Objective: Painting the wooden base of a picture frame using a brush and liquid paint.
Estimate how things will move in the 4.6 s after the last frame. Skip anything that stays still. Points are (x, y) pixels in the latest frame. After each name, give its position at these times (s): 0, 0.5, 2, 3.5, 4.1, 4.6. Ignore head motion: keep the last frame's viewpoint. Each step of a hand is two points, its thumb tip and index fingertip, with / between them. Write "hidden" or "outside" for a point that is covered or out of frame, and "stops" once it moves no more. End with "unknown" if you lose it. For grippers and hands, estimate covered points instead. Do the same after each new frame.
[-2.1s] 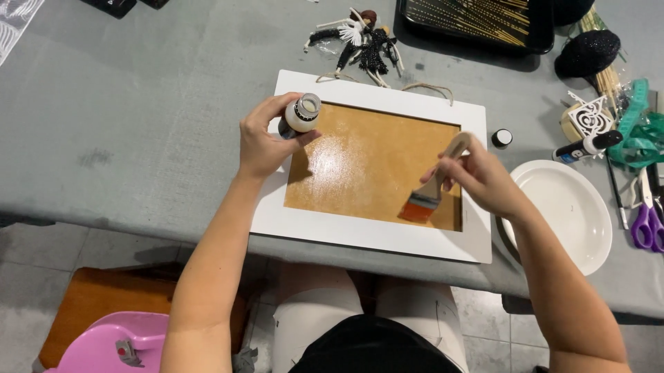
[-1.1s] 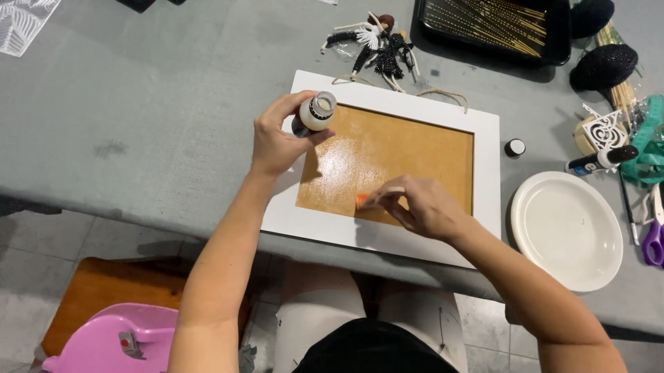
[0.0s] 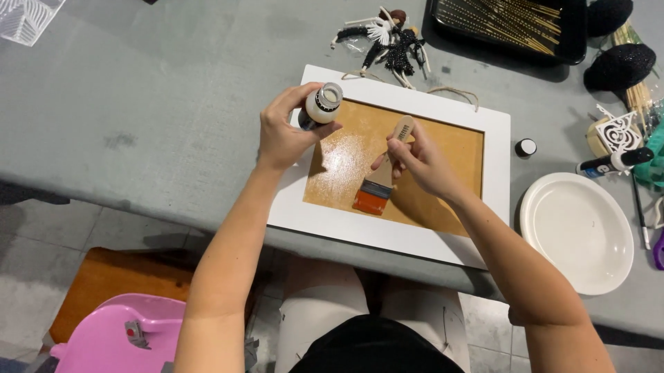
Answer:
small open bottle of whitish liquid: (321, 106) (320, 106) (305, 94) stops
wooden paintbrush with orange bristles: (383, 171) (381, 156) (346, 150) (344, 155) (343, 159) (348, 129)
left hand: (341, 126)/(323, 85) (341, 125)/(322, 86) (330, 110)/(299, 72) stops
right hand: (386, 144)/(385, 138) (384, 136)/(387, 127) (345, 126)/(347, 118) (353, 152)/(371, 149) (354, 154)/(368, 150) (357, 120)/(371, 117)

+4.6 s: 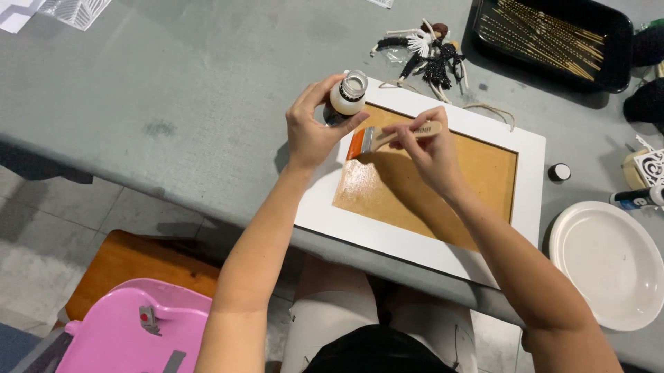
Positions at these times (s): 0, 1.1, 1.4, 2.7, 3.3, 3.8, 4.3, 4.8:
wooden paintbrush with orange bristles: (386, 138) (373, 194) (391, 138) (418, 99) (375, 140) (379, 184) (372, 176) (410, 97)
right hand: (397, 130)/(411, 128) (383, 193)/(398, 187) (407, 130)/(420, 128) (425, 98)/(421, 93) (374, 157)/(363, 150) (386, 180)/(385, 170) (378, 156)/(382, 141) (413, 93)/(427, 87)

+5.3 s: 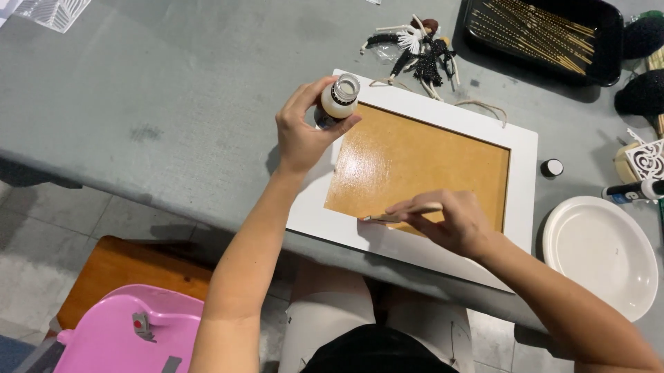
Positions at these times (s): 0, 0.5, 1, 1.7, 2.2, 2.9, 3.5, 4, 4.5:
wooden paintbrush with orange bristles: (395, 217) (417, 104) (415, 225) (430, 156) (440, 164) (451, 138) (445, 175) (455, 164) (457, 235)
right hand: (402, 215)/(409, 208) (422, 96)/(431, 89) (419, 225)/(427, 219) (438, 158)/(438, 154) (450, 157)/(462, 149) (453, 143)/(456, 140) (453, 183)/(452, 182) (462, 154)/(478, 143) (463, 234)/(466, 229)

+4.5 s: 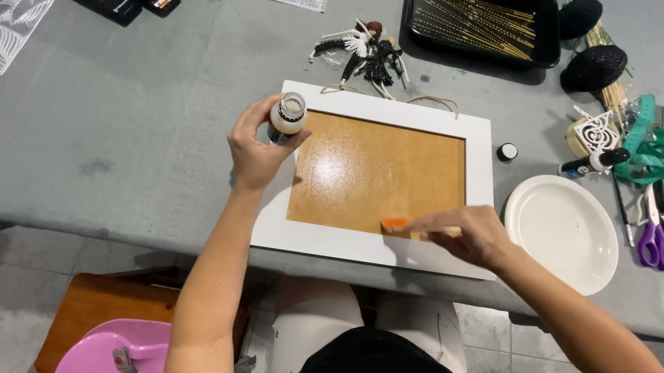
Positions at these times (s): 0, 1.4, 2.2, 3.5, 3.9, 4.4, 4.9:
small open bottle of whitish liquid: (286, 117) (287, 117) (288, 118) (294, 121) (286, 119) (359, 175) (407, 208)
wooden paintbrush with orange bristles: (415, 231) (457, 132) (471, 132) (449, 201) (477, 190) (476, 195) (537, 191)
left hand: (311, 129)/(281, 94) (313, 130)/(282, 96) (314, 132)/(283, 98) (315, 136)/(289, 101) (310, 136)/(280, 101) (377, 199)/(361, 153) (424, 231)/(415, 185)
right hand: (421, 229)/(423, 224) (461, 133)/(470, 130) (475, 130)/(484, 129) (455, 186)/(463, 168) (490, 173)/(504, 157) (484, 180)/(495, 163) (573, 176)/(582, 165)

